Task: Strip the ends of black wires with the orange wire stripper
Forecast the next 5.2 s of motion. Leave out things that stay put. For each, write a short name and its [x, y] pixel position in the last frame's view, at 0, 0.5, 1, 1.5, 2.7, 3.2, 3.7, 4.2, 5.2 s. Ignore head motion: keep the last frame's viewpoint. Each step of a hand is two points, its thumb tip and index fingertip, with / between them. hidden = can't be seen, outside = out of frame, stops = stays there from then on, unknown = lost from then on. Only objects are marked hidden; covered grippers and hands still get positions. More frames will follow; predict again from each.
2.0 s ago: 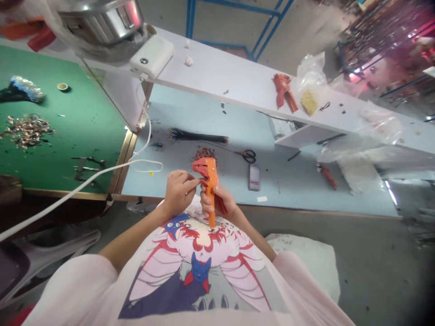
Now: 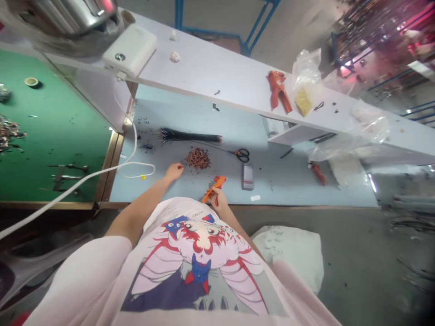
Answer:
orange wire stripper: [215, 187] [214, 177] [193, 174] [211, 189] [210, 202] [208, 200] [207, 198] [207, 198] [203, 199]
short black wire: hidden [177, 168] [173, 176] [181, 180] [182, 193] [182, 192] [181, 191] [180, 190] [176, 191]
left hand: [184, 168]/[183, 168] [180, 159]/[180, 160] [174, 176]/[174, 176] [181, 183]/[181, 182] [179, 196]/[183, 194] [179, 196]/[182, 194] [179, 195]/[182, 193] stops
right hand: [213, 188]/[214, 188] [210, 175]/[210, 176] [189, 180]/[192, 176] [214, 205]/[204, 196] [210, 227]/[202, 214] [207, 224]/[200, 213] [205, 221]/[200, 215] [203, 219]/[200, 216] [197, 220]/[197, 219]

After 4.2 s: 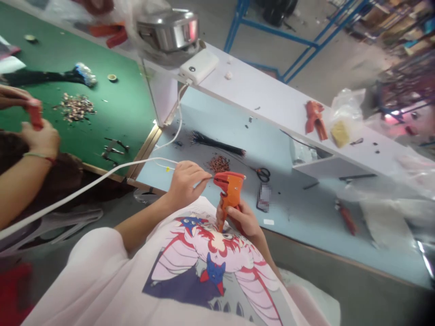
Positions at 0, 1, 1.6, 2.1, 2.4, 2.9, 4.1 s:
short black wire: [211, 177] [207, 177] [209, 176] [209, 175] [210, 177] [210, 177] [201, 166]
left hand: [208, 179]/[210, 179] [206, 180]/[208, 179] [208, 178]/[208, 178] [206, 178]/[206, 179] [207, 179]/[207, 180] [207, 179]/[208, 179] [198, 169]/[199, 171]
right hand: [226, 208]/[222, 206] [220, 207]/[219, 209] [221, 206]/[219, 205] [230, 212]/[222, 205] [230, 212]/[221, 206] [226, 209]/[220, 206] [230, 199]/[221, 192]

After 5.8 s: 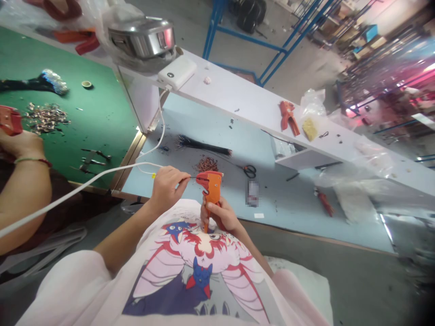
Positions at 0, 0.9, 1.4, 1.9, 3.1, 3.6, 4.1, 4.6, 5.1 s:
right hand: [207, 205]/[206, 207] [214, 211]/[203, 201] [212, 212]/[202, 205] [208, 208]/[204, 205] [217, 210]/[206, 200] [214, 213]/[204, 202] [212, 209]/[204, 205] [210, 207]/[204, 205] [207, 206]/[204, 206]

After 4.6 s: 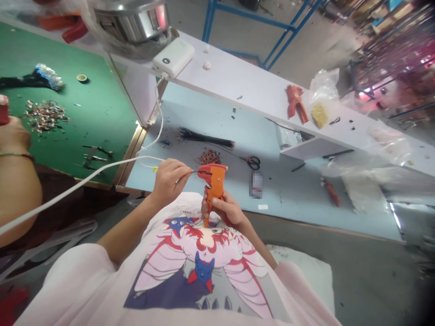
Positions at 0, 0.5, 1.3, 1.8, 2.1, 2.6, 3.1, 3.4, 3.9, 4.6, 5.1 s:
orange wire stripper: [216, 182] [215, 182] [224, 184] [221, 185] [219, 186] [217, 186] [229, 179] [218, 186] [218, 185] [219, 185] [225, 182]
right hand: [212, 200]/[206, 199] [209, 199]/[207, 200] [223, 205]/[212, 198] [220, 209]/[210, 200] [220, 209]/[209, 202] [213, 204]/[208, 204] [227, 199]/[216, 192] [220, 211]/[209, 201] [214, 206]/[209, 203] [213, 203]/[215, 207] [219, 199]/[217, 201]

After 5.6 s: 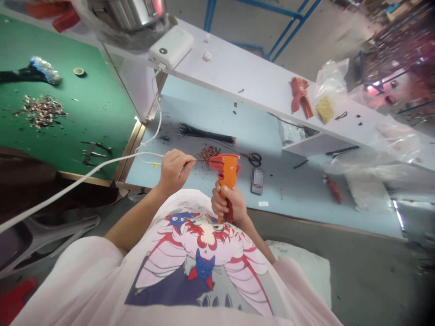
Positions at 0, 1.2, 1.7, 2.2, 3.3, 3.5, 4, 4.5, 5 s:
orange wire stripper: [228, 174] [203, 187] [204, 186] [205, 185] [207, 174] stops
short black wire: [199, 160] hidden hidden hidden [199, 179] [205, 179] stops
left hand: [195, 162]/[195, 164] [166, 176]/[168, 176] [59, 135]/[66, 139] [149, 169]/[147, 169] [198, 181]/[198, 182] [202, 181]/[203, 180] [205, 188]/[204, 187] [202, 182]/[201, 183] [202, 181]/[202, 182]
right hand: [222, 188]/[220, 193] [207, 194]/[212, 191] [208, 193]/[209, 189] [210, 192]/[211, 190] [205, 181]/[202, 179] [210, 179]/[208, 177] [206, 184]/[206, 184] stops

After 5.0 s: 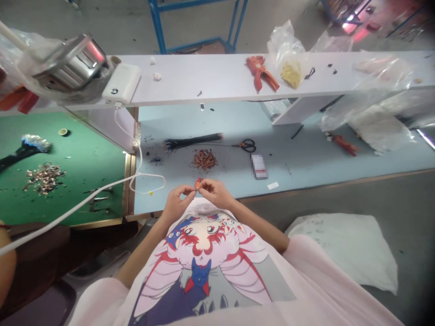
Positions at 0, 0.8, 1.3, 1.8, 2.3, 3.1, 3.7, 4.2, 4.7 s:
orange wire stripper: [199, 183] [199, 183] [206, 187] [205, 187] [211, 180] [201, 181] [208, 181] [204, 179] [203, 171]
right hand: [200, 190]/[198, 191] [199, 189]/[199, 191] [213, 199]/[216, 188] [213, 199]/[214, 188] [211, 186]/[208, 189] [206, 199]/[198, 188] [210, 196]/[200, 190] [207, 191]/[199, 191] [203, 177]/[196, 180]

